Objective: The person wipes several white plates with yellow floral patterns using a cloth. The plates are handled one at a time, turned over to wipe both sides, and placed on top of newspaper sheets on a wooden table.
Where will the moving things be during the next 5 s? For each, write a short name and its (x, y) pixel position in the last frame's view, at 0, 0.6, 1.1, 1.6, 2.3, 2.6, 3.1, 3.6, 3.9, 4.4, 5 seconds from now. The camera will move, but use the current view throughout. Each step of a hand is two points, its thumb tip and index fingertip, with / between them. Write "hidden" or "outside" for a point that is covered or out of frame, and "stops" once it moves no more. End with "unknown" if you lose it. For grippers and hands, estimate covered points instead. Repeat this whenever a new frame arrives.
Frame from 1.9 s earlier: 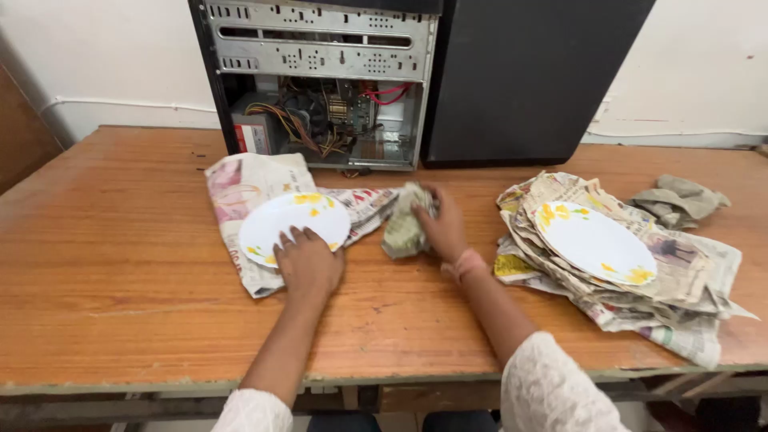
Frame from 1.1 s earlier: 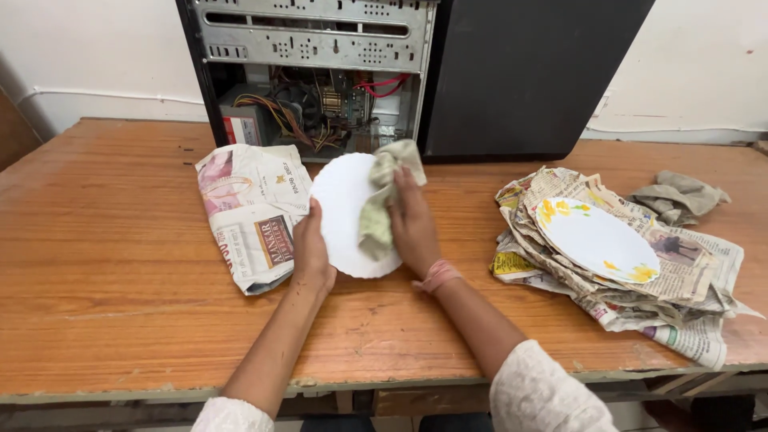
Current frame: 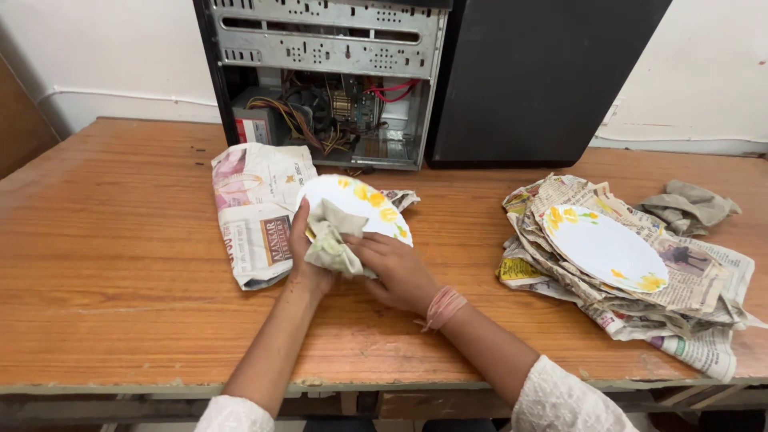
crumpled grey-green wiping cloth: (334, 238) (392, 225) (392, 224) (393, 225) (383, 224) (389, 228) (392, 230) (429, 208) (404, 173) (449, 196) (413, 189)
white plate with yellow flowers: (356, 216) (301, 202) (269, 220) (272, 225) (249, 224) stops
white plate with yellow flowers: (605, 248) (605, 248) (605, 248) (605, 248) (605, 248) (605, 248) (595, 242) (397, 150) (427, 182) (401, 168) (405, 211)
left hand: (296, 201)/(340, 196) (273, 209)/(278, 190) (246, 226)/(216, 214) (328, 228)/(291, 203) (475, 227)/(485, 198) (554, 266)/(568, 254) (545, 244)/(544, 253) (359, 163)/(364, 158) (384, 183)/(392, 179) (344, 178)/(356, 179) (375, 180)/(400, 186)
right hand: (364, 270)/(346, 244) (396, 234)/(396, 202) (403, 231)/(397, 207) (407, 228)/(401, 208) (410, 225)/(409, 218) (401, 231)/(398, 212) (403, 232)/(398, 214) (443, 202)/(446, 189) (395, 206)/(402, 167) (456, 178)/(448, 169) (412, 203)/(415, 173)

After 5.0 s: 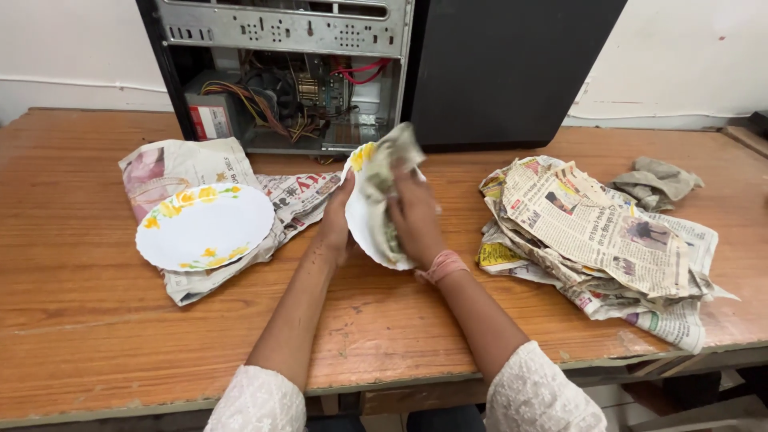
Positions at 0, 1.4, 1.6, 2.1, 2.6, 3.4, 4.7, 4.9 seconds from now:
crumpled grey-green wiping cloth: (390, 180) (405, 214) (394, 197) (393, 172) (255, 197) (327, 183) (359, 223) (356, 221)
white plate with yellow flowers: (382, 206) (354, 176) (377, 178) (355, 142) (206, 198) (177, 229) stops
yellowed newspaper sheet with small photos: (592, 228) (454, 156) (275, 135) (194, 212) (82, 249) stops
left hand: (347, 172)/(376, 177) (412, 173)/(414, 171) (244, 176)/(248, 178) (182, 251)/(187, 255) (192, 259)/(179, 269) (182, 250)/(127, 242) (540, 257)/(532, 266) (545, 245)/(543, 253)
right hand: (390, 196)/(392, 163) (405, 185)/(404, 177) (407, 189)/(406, 181) (406, 162)/(401, 154) (276, 177)/(284, 171) (342, 170)/(349, 169) (374, 225)/(369, 206) (373, 224)/(368, 205)

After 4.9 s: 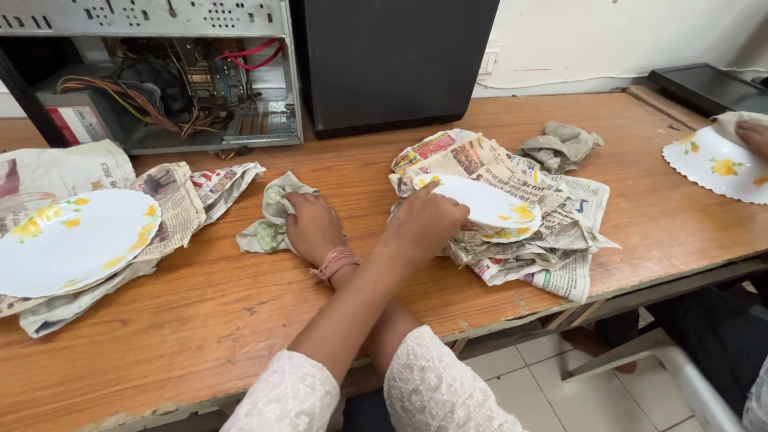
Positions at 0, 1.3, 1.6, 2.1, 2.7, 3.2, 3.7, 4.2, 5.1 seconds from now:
crumpled grey-green wiping cloth: (274, 214) (337, 160) (230, 204) (295, 175) (291, 209) (291, 211) (288, 213) (287, 212) (280, 219)
white plate with yellow flowers: (476, 202) (264, 164) (232, 190) (231, 192) (54, 218) (41, 222) (57, 234) (69, 231) (60, 240)
yellowed newspaper sheet with dark photo: (486, 170) (486, 170) (486, 170) (486, 170) (486, 170) (486, 170) (486, 170) (486, 170) (411, 187)
left hand: (450, 217)/(450, 224) (184, 170)/(197, 165) (158, 172)/(225, 161) (184, 188)/(218, 165) (49, 248)/outside (31, 243)/outside (65, 254)/outside (83, 242)/outside (373, 215)/(377, 222)
right hand: (291, 215)/(285, 197) (320, 156)/(322, 140) (245, 225)/(228, 195) (288, 186)/(293, 183) (295, 190)/(304, 197) (295, 191)/(304, 194) (294, 190)/(302, 195) (293, 190)/(307, 200) (285, 196)/(296, 197)

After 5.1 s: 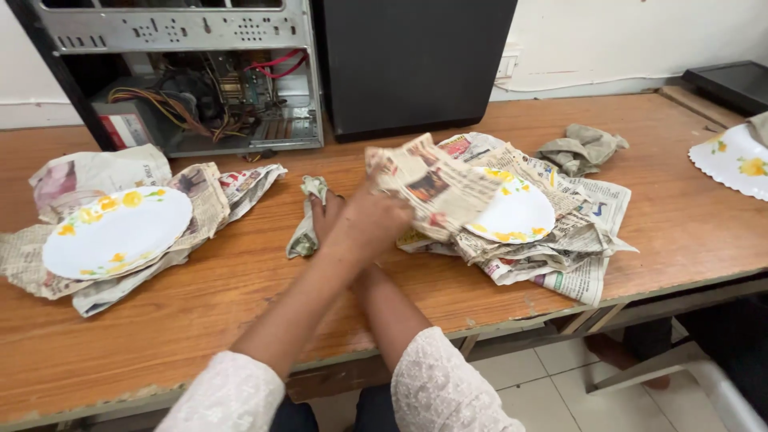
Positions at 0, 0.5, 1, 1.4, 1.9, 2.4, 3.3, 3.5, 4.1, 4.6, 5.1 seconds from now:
crumpled grey-green wiping cloth: (307, 217) (311, 214) (321, 200) (482, 187) (466, 195) (428, 137) (242, 161) (290, 127) (282, 130) (260, 157) (299, 150)
white plate with yellow flowers: (506, 208) (506, 208) (506, 208) (506, 208) (480, 220) (363, 138) (220, 159) (246, 170) (195, 110) (282, 158) (172, 125)
yellowed newspaper sheet with dark photo: (430, 186) (90, 206) (106, 229) (109, 234) (103, 225) stops
left hand: (394, 212)/(397, 220) (122, 244)/(127, 250) (191, 258)/(156, 251) (200, 251)/(162, 240) (196, 247)/(159, 235) (204, 202)/(134, 174) (208, 163)/(249, 152) (229, 163)/(264, 152) (170, 142)/(216, 137) (251, 173)/(261, 161) (143, 146)/(159, 133)
right hand: (312, 195)/(321, 198) (314, 194)/(324, 204) (332, 191)/(337, 170) (469, 183)/(481, 172) (454, 217)/(464, 218) (436, 161)/(439, 162) (255, 198)/(240, 174) (290, 171)/(281, 150) (288, 154)/(280, 132) (258, 198)/(250, 164) (311, 173)/(299, 148)

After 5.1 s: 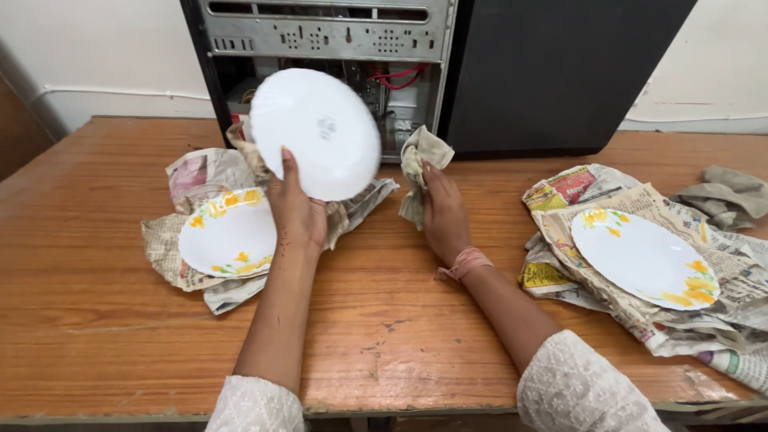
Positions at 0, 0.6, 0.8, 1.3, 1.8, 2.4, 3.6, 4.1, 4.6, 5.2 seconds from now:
crumpled grey-green wiping cloth: (421, 168) (416, 172) (412, 175) (409, 180) (408, 185) (410, 195) (472, 152) (384, 150) (585, 141) hidden
white plate with yellow flowers: (316, 134) (249, 192) (248, 201) (253, 206) (248, 212) stops
white plate with yellow flowers: (644, 258) (644, 258) (644, 258) (644, 258) (644, 258) (623, 264) (400, 155) (406, 175) (387, 163) (430, 198)
yellowed newspaper sheet with dense text: (626, 204) (626, 204) (626, 204) (626, 204) (626, 204) (626, 204) (626, 204) (626, 204) (626, 204) (410, 71)
left hand: (283, 152)/(293, 139) (283, 197)/(280, 184) (288, 202)/(284, 202) (316, 200)/(286, 205) (490, 215)/(495, 170) (616, 294)/(589, 282) (338, 145)/(352, 156) (361, 149)/(390, 146) (342, 150)/(364, 138) (390, 169)/(418, 161)
right hand: (429, 193)/(422, 167) (423, 192)/(417, 170) (421, 193)/(413, 171) (416, 199)/(407, 180) (413, 206)/(403, 187) (413, 209)/(404, 191) (447, 153)/(449, 133) (390, 199)/(386, 172) (550, 147)/(581, 143) (388, 164)/(375, 133)

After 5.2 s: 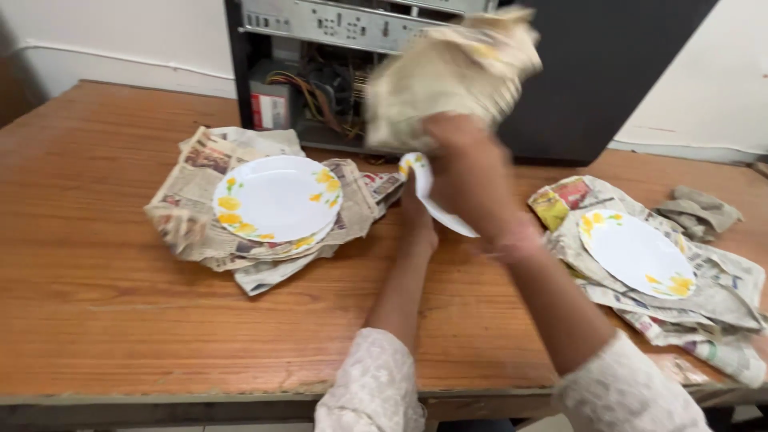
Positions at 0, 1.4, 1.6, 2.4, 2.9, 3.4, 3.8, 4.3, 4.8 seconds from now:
crumpled grey-green wiping cloth: hidden (410, 190) (410, 191) (411, 197) (371, 196) (373, 187) (383, 180) (437, 160) (396, 122)
white plate with yellow flowers: (432, 198) (242, 174) (243, 180) (234, 186) stops
white plate with yellow flowers: (636, 253) (636, 253) (636, 253) (636, 253) (636, 253) (582, 234) (570, 196) (362, 126) (393, 144)
yellowed newspaper sheet with dense text: (450, 78) (258, 175) stops
left hand: (405, 168)/(428, 162) (229, 175)/(165, 195) (227, 170)/(157, 200) (290, 154)/(230, 144) (602, 263)/(614, 231) (545, 255)/(544, 256) (546, 220)/(542, 214) (338, 122)/(344, 135) (351, 130)/(363, 133)
right hand: (429, 161)/(422, 131) (403, 179)/(408, 174) (404, 180)/(410, 175) (404, 183)/(410, 179) outside (696, 195)/(687, 160) (375, 176)/(383, 171) (445, 148)/(445, 147) (388, 155)/(387, 144)

